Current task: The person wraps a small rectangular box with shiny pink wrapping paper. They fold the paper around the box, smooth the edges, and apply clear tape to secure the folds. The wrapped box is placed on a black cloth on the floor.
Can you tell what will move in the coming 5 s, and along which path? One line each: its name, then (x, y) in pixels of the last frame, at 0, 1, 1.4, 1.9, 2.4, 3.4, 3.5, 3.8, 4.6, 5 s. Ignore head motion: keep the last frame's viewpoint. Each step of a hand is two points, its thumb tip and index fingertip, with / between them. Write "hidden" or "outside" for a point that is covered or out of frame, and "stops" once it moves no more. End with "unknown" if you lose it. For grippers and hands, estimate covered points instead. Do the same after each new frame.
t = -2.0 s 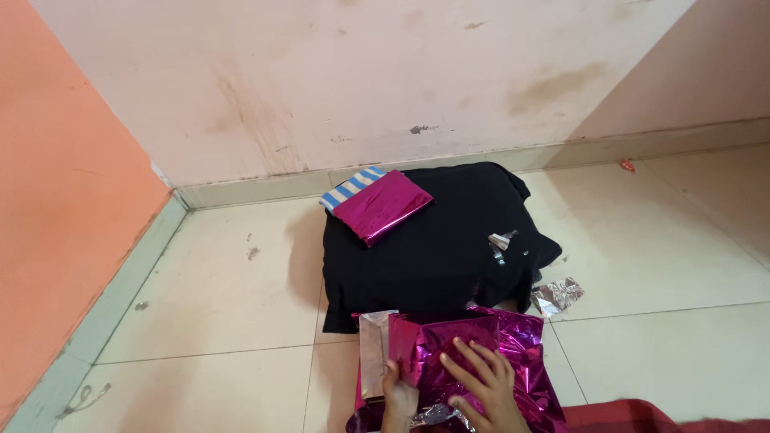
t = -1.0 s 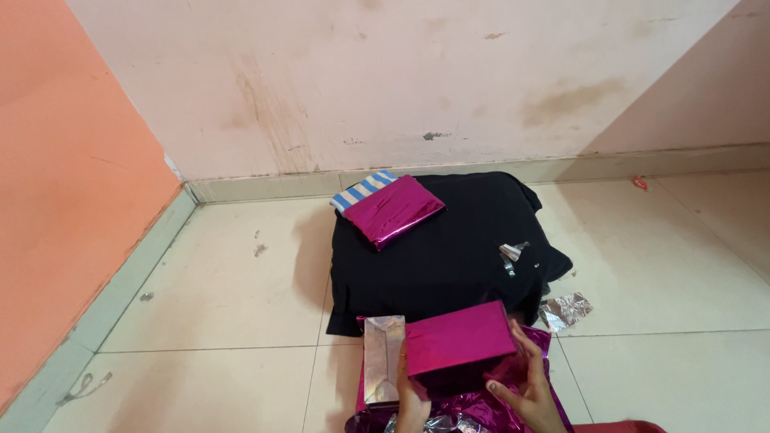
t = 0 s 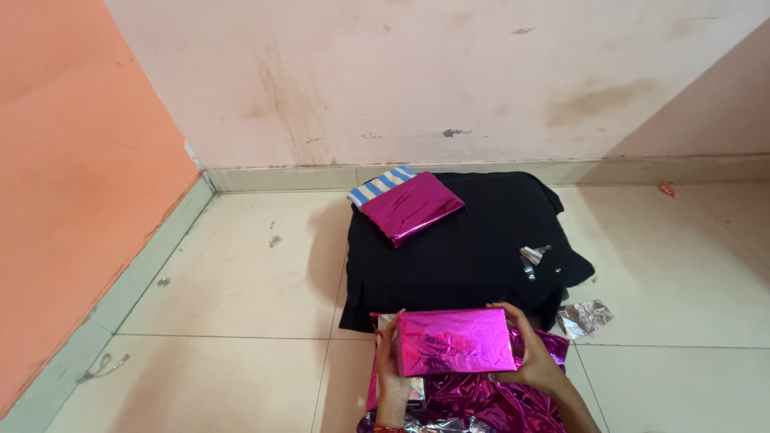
pink foil-wrapped box: (456, 342) (479, 346) (480, 316) (451, 265) (424, 194) (420, 188) stops
small black and silver printed box: (387, 343) (387, 343) (387, 343) (387, 343) (387, 343) (387, 343) (387, 343) (408, 353) (405, 361) (432, 361)
left hand: (381, 331)/(400, 314) (443, 343)/(428, 320) (422, 334)/(420, 315) (399, 326)/(392, 300) (381, 328)/(381, 307) (382, 326)/(382, 319) (380, 327)/(381, 324) (394, 336)/(375, 323) (436, 370)/(390, 326) (435, 375)/(412, 327)
right hand: (488, 385)/(490, 303) (519, 369)/(501, 363) (511, 355)/(518, 327) (477, 301)/(501, 246) (454, 211)/(461, 167) (451, 231)/(469, 204) (451, 240)/(467, 214) (444, 275)/(447, 251) (437, 342)/(444, 298) (448, 384)/(458, 348)

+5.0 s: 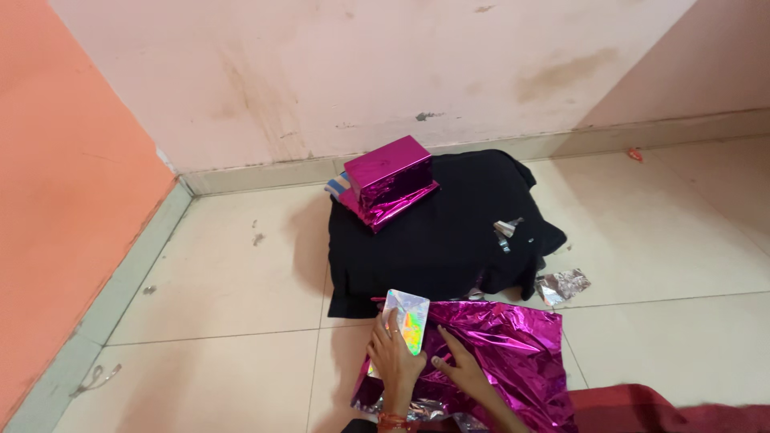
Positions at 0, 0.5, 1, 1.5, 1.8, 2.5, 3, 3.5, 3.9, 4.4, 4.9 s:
small black and silver printed box: (402, 332) (448, 344) (469, 352) (475, 342) (423, 360) hidden hidden hidden hidden hidden hidden
shiny pink wrapping paper sheet: (487, 361) (494, 351) (501, 364) (501, 322) (469, 337) (462, 344) (458, 344) (460, 347) (463, 345) (480, 341) (483, 340)
left hand: (419, 352)/(393, 308) (451, 375)/(464, 344) (475, 388)/(488, 382) (438, 365)/(416, 334) (417, 359)/(433, 341) (392, 351)/(419, 331) (385, 352)/(406, 330) (403, 348)/(428, 334) (401, 350)/(429, 333) (428, 355)/(453, 349) (435, 358)/(453, 347)
right hand: (433, 361)/(441, 325) (510, 336)/(485, 326) (522, 344)/(511, 332) (502, 376)/(515, 337) (482, 390)/(485, 371) (563, 344)/(562, 334) (585, 332)/(588, 328) (542, 342)/(561, 313) (565, 342)/(591, 329) (466, 379)/(475, 326) (448, 403)/(476, 321)

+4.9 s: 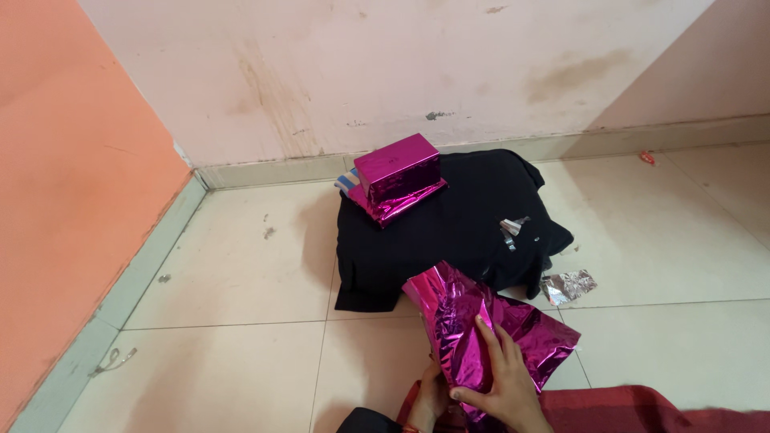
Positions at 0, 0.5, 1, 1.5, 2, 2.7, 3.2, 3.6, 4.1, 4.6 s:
small black and silver printed box: hidden hidden (517, 359) (517, 339) (507, 351) (515, 348) (530, 341) (517, 336) (519, 338) (527, 333)
shiny pink wrapping paper sheet: (487, 334) (475, 333) (443, 309) (451, 306) (455, 344) (460, 346) (464, 347) (460, 353) (460, 353) (471, 358)
left hand: (440, 352)/(458, 343) (422, 346)/(441, 330) (407, 346)/(415, 334) (396, 331)/(400, 337) (393, 347)/(380, 340) (396, 362)/(384, 358) (393, 386)/(390, 359) (397, 347)/(386, 352) (397, 346)/(388, 347) (396, 368)/(394, 371)
right hand: (451, 394)/(481, 316) (466, 406)/(486, 324) (539, 354)/(541, 338) (542, 350)/(531, 341) (527, 359)/(533, 338) (488, 367)/(528, 335) (519, 354)/(558, 322) (488, 361)/(512, 332) (493, 362)/(529, 327) (512, 352)/(541, 316)

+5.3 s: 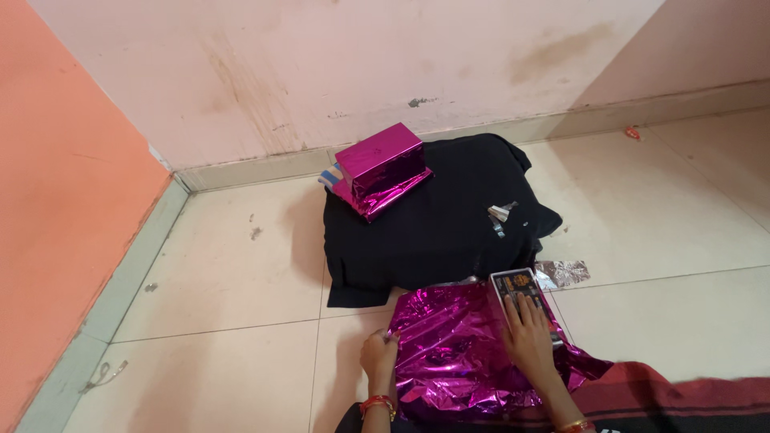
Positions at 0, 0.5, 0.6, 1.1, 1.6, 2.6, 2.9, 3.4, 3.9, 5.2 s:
small black and silver printed box: (521, 310) (525, 310) (524, 311) (528, 322) (528, 322) (580, 336) (615, 309) (491, 316) (453, 355) (436, 350)
shiny pink wrapping paper sheet: (472, 349) (474, 349) (473, 349) (472, 349) (487, 364) (534, 360) (558, 340) (522, 364) (514, 368) (507, 372)
left hand: (395, 332)/(392, 338) (405, 335)/(393, 340) (405, 336)/(393, 339) (404, 338)/(405, 326) (400, 343)/(399, 346) (485, 314)/(463, 275) (490, 301)/(494, 304) (516, 362)/(526, 359) (516, 377)/(526, 379) (460, 364)/(422, 320)
right hand: (504, 324)/(510, 295) (504, 321)/(510, 292) (502, 323)/(510, 293) (567, 347)/(580, 328) (572, 345)/(587, 323) (578, 377)/(567, 287) (603, 348)/(603, 259) (512, 338)/(450, 303) (461, 366)/(423, 351) (591, 337)/(596, 321)

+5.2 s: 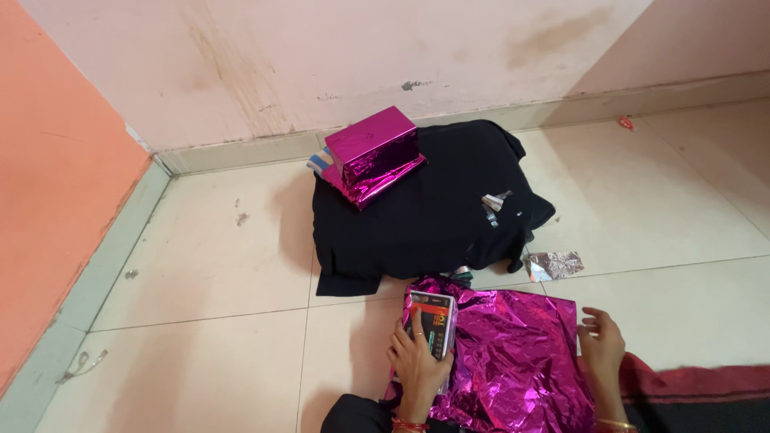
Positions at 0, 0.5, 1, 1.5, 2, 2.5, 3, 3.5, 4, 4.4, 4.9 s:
small black and silver printed box: (426, 338) (434, 340) (438, 340) (440, 338) (441, 339) (441, 345) (438, 343) (440, 344) (431, 337) (422, 346) (434, 359)
shiny pink wrapping paper sheet: (496, 358) (500, 357) (499, 356) (499, 356) (499, 356) (499, 356) (499, 356) (499, 356) (497, 358) (498, 337) (501, 354)
left hand: (449, 352)/(412, 309) (453, 355)/(419, 309) (458, 361)/(430, 310) (460, 360)/(432, 310) (474, 346)/(434, 302) (476, 336)/(444, 293) (469, 332)/(438, 291) (478, 344)/(441, 295) (457, 332)/(414, 294) (446, 337)/(397, 308) (462, 351)/(414, 320)
right hand: (579, 324)/(585, 308) (558, 337)/(553, 324) (486, 339)/(489, 309) (481, 331)/(486, 301) (479, 336)/(486, 306) (480, 339)/(487, 309) (481, 339)/(488, 309) (536, 321)/(539, 310) (566, 321)/(581, 299) (579, 272)/(569, 256) (472, 317)/(472, 295)

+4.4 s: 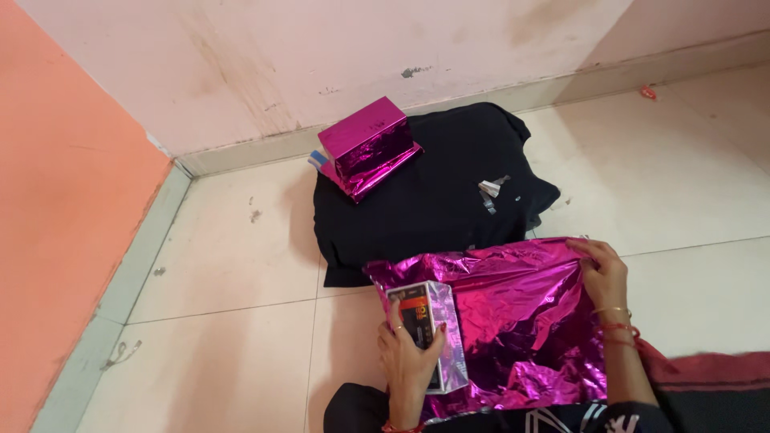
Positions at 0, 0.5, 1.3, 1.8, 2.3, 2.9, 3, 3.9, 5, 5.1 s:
small black and silver printed box: (426, 337) (441, 349) (453, 360) (453, 360) (453, 360) (450, 346) (450, 345) (446, 338) (437, 349) (438, 350)
shiny pink wrapping paper sheet: (499, 327) (507, 343) (505, 334) (498, 317) (496, 332) stops
left hand: (442, 330)/(392, 302) (462, 342)/(412, 312) (401, 280)/(390, 272) (389, 280)/(388, 273) (386, 282)/(385, 276) (389, 306)/(392, 310) (401, 324)/(405, 327) (422, 317)/(414, 302) (470, 339)/(455, 301) (472, 337)/(458, 301)
right hand: (584, 259)/(573, 242) (477, 307)/(476, 285) (437, 291)/(431, 285) (411, 293)/(401, 287) (415, 287)/(416, 285) (449, 318)/(453, 292) (441, 331)/(451, 293) (441, 344)/(456, 298) (464, 319)/(466, 290) (467, 335)/(465, 302)

